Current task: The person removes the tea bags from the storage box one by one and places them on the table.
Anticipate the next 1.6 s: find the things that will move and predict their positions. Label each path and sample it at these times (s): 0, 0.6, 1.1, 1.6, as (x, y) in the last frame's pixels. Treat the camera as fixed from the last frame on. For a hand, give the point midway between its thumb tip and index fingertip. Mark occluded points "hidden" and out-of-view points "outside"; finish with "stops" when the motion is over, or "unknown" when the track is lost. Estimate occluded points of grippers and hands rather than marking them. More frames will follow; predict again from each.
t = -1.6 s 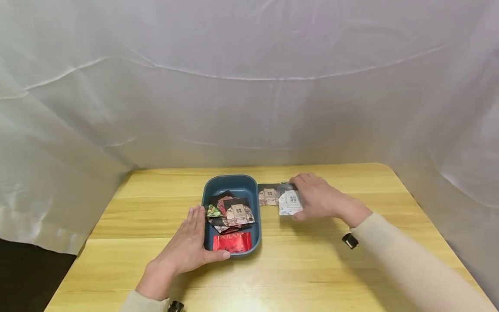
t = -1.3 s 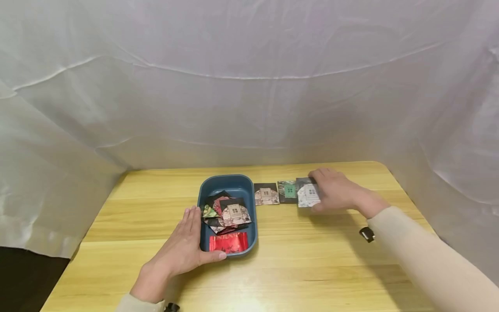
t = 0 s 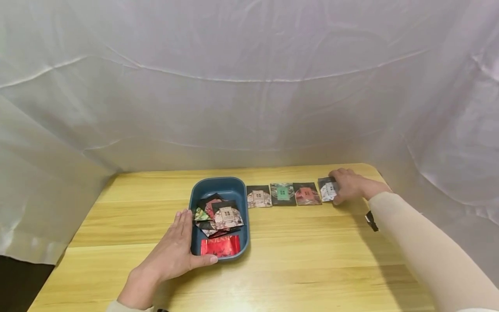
right hand: (333, 189) (333, 190) (332, 191) (314, 181)

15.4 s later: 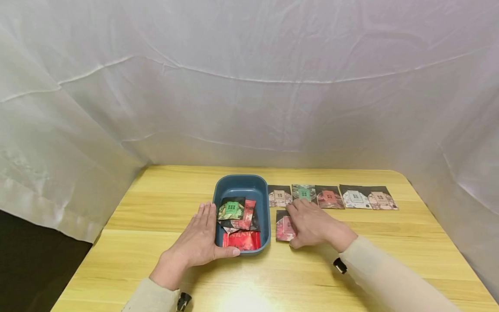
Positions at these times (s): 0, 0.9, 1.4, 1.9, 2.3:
right hand: (292, 227) (282, 221) (284, 221) (284, 220) (274, 203)

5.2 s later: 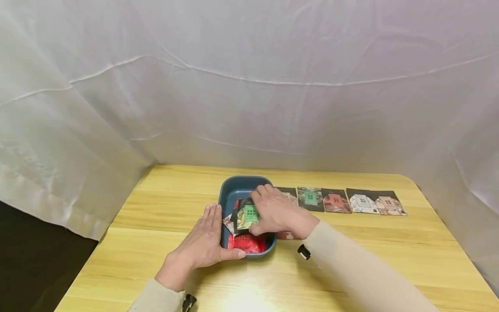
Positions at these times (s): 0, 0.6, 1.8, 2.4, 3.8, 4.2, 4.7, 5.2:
black tea bag with green house print: (247, 215) (276, 211) (318, 227) (315, 226) (318, 224) stops
right hand: (254, 214) (280, 210) (319, 225) (316, 223) (282, 204) (259, 212) (250, 219) (249, 217)

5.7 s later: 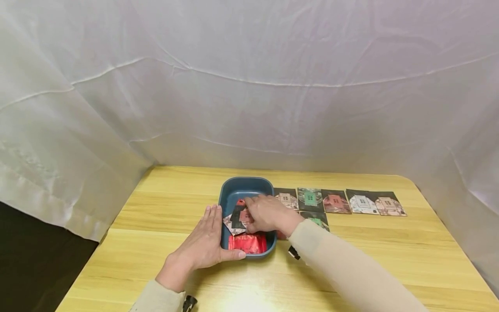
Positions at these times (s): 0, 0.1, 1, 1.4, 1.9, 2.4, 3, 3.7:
black tea bag with red house print: (244, 218) (244, 217) (245, 213) (248, 213) (272, 212) (302, 215) (342, 223) (343, 227)
right hand: (247, 214) (248, 215) (251, 215) (256, 215) (277, 213) (308, 217) (346, 222) (349, 227)

